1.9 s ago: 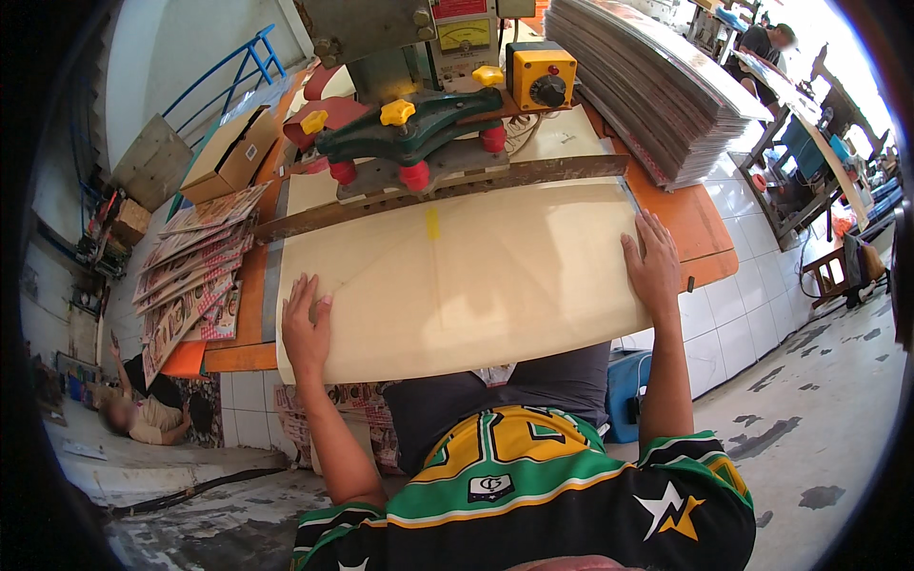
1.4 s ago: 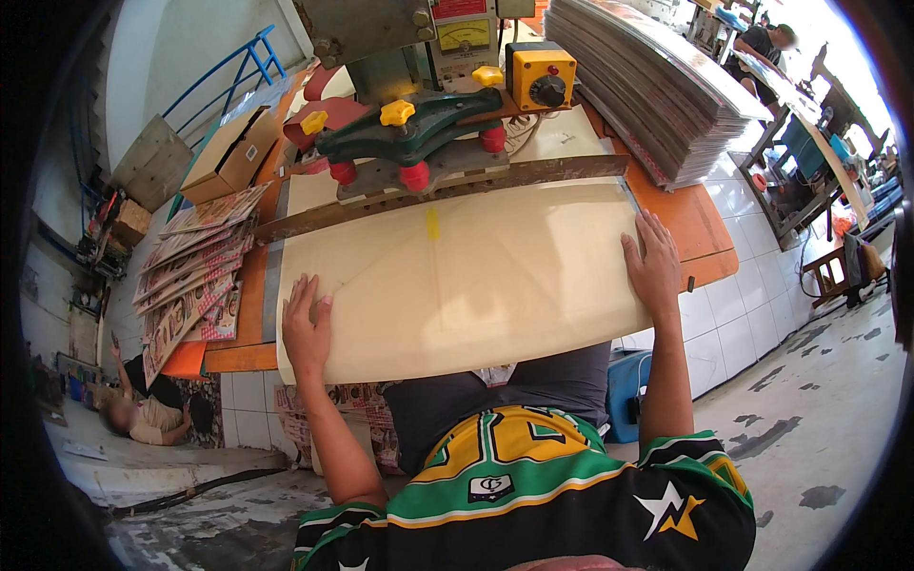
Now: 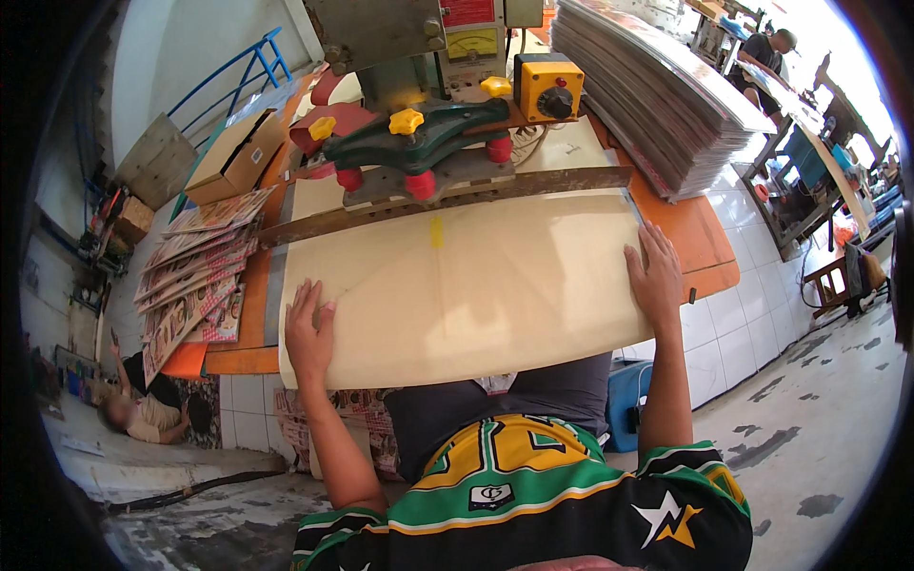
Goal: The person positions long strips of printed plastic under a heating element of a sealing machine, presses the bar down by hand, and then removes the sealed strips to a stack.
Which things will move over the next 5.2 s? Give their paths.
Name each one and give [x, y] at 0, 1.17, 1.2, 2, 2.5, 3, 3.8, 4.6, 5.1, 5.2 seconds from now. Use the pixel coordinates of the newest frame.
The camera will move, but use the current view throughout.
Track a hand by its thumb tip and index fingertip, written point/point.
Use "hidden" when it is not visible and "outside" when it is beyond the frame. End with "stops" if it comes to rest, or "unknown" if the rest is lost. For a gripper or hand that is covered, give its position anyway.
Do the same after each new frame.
long printed plastic strip with food pictures: [685, 51] [685, 51] [685, 51] [685, 51] [685, 51] [685, 51] [675, 52] [667, 44] stops
left hand: [329, 304]/[318, 284] [328, 303]/[318, 286] [328, 303]/[318, 288] [325, 304]/[327, 301] stops
right hand: [631, 248]/[645, 228] [632, 248]/[645, 227] [632, 248]/[645, 227] [674, 209]/[676, 195] [725, 122]/[748, 105] [721, 123]/[739, 112] [736, 112]/[742, 121] [729, 110]/[731, 107] [734, 109]/[732, 108] [736, 108]/[734, 103]

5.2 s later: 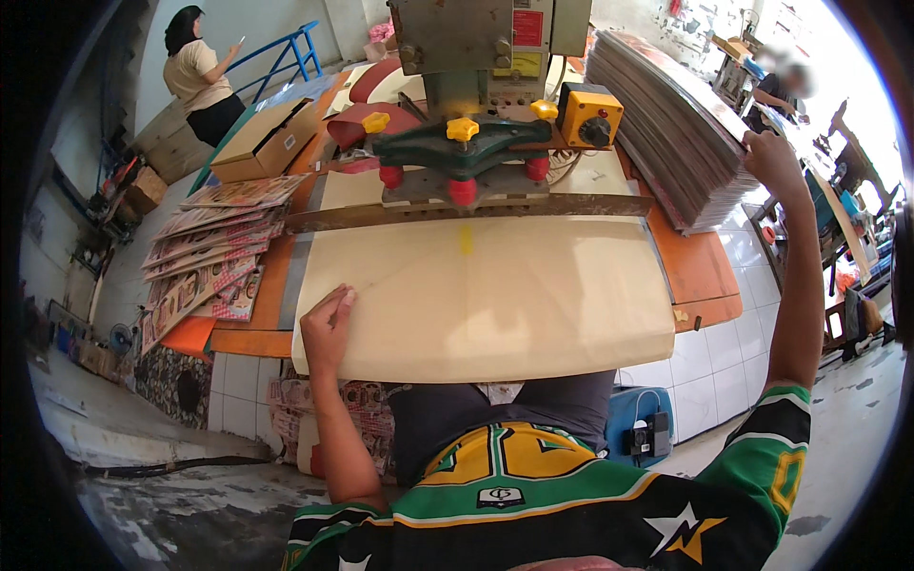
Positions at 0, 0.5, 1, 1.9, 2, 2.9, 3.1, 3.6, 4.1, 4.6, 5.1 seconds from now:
long printed plastic strip with food pictures: [694, 84] [701, 89] [714, 104] [718, 106] [717, 107] [755, 140] [776, 149] [795, 172] [589, 302] [530, 288] [510, 309]
left hand: [349, 296]/[348, 290] [350, 295]/[349, 290] [349, 295]/[349, 291] [350, 294]/[348, 290] [350, 295]/[348, 291] [349, 294]/[348, 291] [350, 294]/[349, 290] [348, 294]/[348, 292] [325, 304]/[342, 290] [323, 279]/[328, 274] [277, 281]/[290, 278]
right hand: [754, 151]/[752, 147] [775, 163]/[770, 150] [791, 206]/[797, 192] [797, 192]/[789, 205] [794, 191]/[790, 203] [810, 238]/[803, 225] [818, 272]/[814, 259] [796, 346]/[794, 332] [762, 318]/[755, 300] [701, 267]/[688, 254] [684, 275]/[663, 245]

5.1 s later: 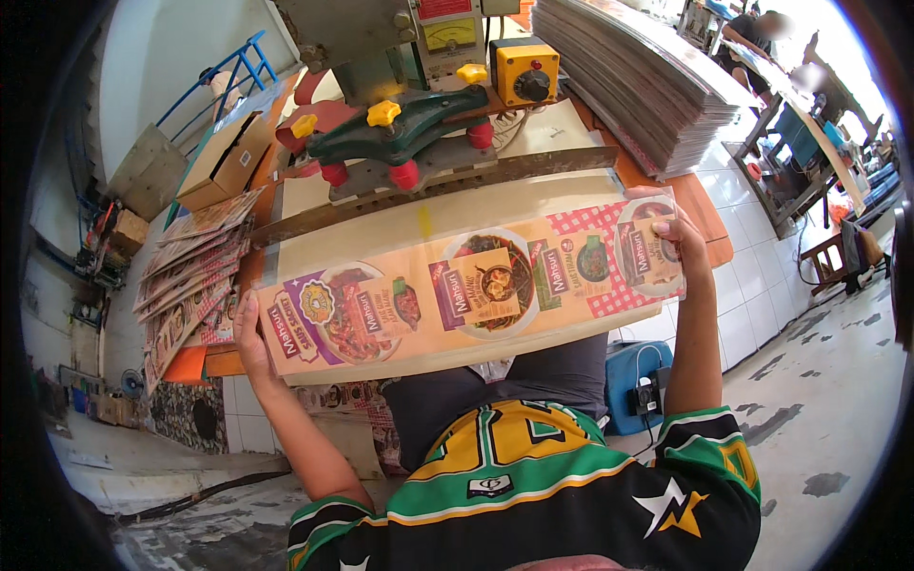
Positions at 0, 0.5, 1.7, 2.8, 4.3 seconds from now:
long printed plastic strip with food pictures: [474, 287] [463, 298] [478, 321] [460, 270] [451, 231]
left hand: [249, 298]/[261, 293] [242, 305]/[250, 298] [260, 332]/[265, 336] [278, 315]/[281, 318] [291, 275]/[294, 259]
right hand: [660, 224]/[634, 195] [642, 194]/[623, 207] [641, 227]/[623, 241] [628, 228]/[626, 235] [596, 201]/[589, 190]

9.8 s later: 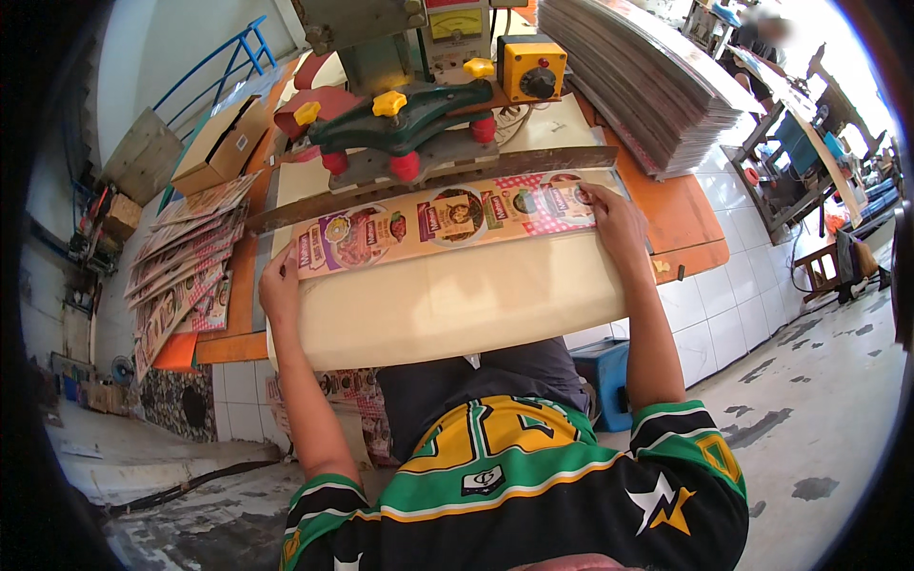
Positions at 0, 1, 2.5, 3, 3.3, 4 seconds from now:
left hand: [289, 256]/[290, 242] [300, 273]/[295, 258] stops

